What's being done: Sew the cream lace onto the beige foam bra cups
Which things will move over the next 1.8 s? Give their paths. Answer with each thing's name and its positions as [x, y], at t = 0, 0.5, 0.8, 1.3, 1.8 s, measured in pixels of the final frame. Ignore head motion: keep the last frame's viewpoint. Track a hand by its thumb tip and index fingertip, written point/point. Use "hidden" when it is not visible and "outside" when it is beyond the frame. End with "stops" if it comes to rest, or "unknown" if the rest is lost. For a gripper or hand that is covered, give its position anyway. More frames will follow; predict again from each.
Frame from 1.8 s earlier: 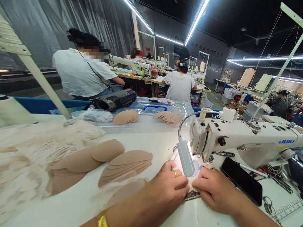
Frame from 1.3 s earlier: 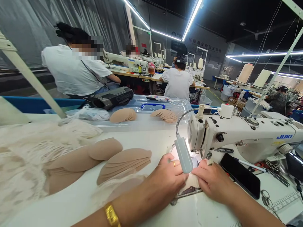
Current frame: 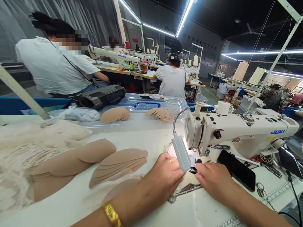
orange-handled thread snips: [195, 171] [194, 172] [194, 171] [194, 170] [195, 184]
right hand: [199, 174]/[199, 174] [201, 172]/[198, 174] [199, 172]/[197, 173] [196, 172]/[194, 168] [198, 182]/[190, 177]

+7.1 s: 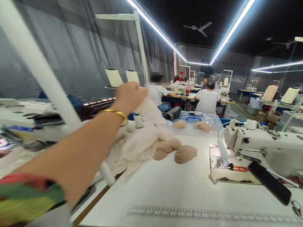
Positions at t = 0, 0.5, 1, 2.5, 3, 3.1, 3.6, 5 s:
orange-handled thread snips: [236, 168] [229, 164] [222, 193] [251, 186] stops
cream lace piece: hidden hidden [195, 200] [209, 170] [210, 190] [209, 191] [207, 187] [203, 201]
beige foam bra cup: hidden hidden hidden hidden hidden hidden [188, 151] [195, 186]

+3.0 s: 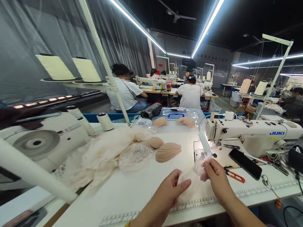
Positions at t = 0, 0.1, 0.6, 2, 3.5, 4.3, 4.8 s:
cream lace piece: [193, 186] [193, 186] [191, 184] [188, 197] [195, 159] [191, 159] [197, 162]
beige foam bra cup: hidden hidden [171, 150] [179, 185] [195, 166] [195, 163] [200, 164]
left hand: [190, 176]/[185, 180] [184, 170]/[179, 177] [165, 151]/[171, 149] [178, 176]/[182, 171] [185, 167]/[190, 172] [195, 166]/[197, 171] [198, 163]/[199, 169]
right hand: [203, 161]/[203, 171] [202, 160]/[203, 169] [199, 161]/[202, 170] [202, 168]/[202, 175] [201, 167]/[202, 171] [220, 153]/[218, 156] [210, 168]/[207, 171]

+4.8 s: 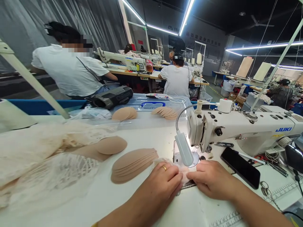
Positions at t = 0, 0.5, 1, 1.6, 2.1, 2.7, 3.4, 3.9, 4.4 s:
cream lace piece: [179, 173] [179, 172] [180, 171] [179, 165] [179, 159] [177, 156] [179, 155] [183, 172] [160, 218]
beige foam bra cup: [182, 177] [182, 176] [184, 175] [182, 168] [181, 162] [180, 159] [181, 159] [183, 173] [161, 221]
left hand: [179, 178]/[181, 184] [178, 176]/[178, 187] [180, 177]/[181, 184] [185, 173]/[189, 172] [185, 168]/[187, 171] [186, 165]/[185, 169] [182, 161]/[184, 167] [170, 169]/[183, 172] unknown
right hand: [198, 179]/[192, 185] [193, 178]/[194, 186] [197, 169]/[198, 181] [197, 170]/[197, 177] [198, 169]/[197, 175] [200, 168]/[197, 175] [202, 168]/[199, 174] [188, 174]/[186, 169] outside/[174, 197]

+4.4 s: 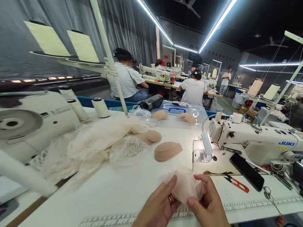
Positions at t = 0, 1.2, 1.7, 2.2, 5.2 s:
cream lace piece: [186, 186] [175, 187] [182, 181] [202, 181] [201, 168]
beige foam bra cup: [187, 188] [196, 189] [196, 185] [202, 183] [201, 166]
right hand: [189, 198]/[193, 177] [202, 197]/[204, 176] [202, 199]/[208, 175] [207, 173]/[203, 180] [215, 161]/[210, 161]

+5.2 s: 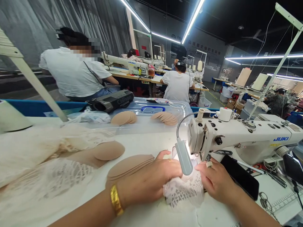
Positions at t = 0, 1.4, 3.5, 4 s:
cream lace piece: [184, 188] [186, 179] [183, 174] [179, 164]
beige foam bra cup: [184, 186] [186, 178] [184, 176] [180, 166]
right hand: [203, 173]/[196, 175] [196, 177]/[191, 177] [197, 181]/[193, 186] [199, 175]/[197, 181]

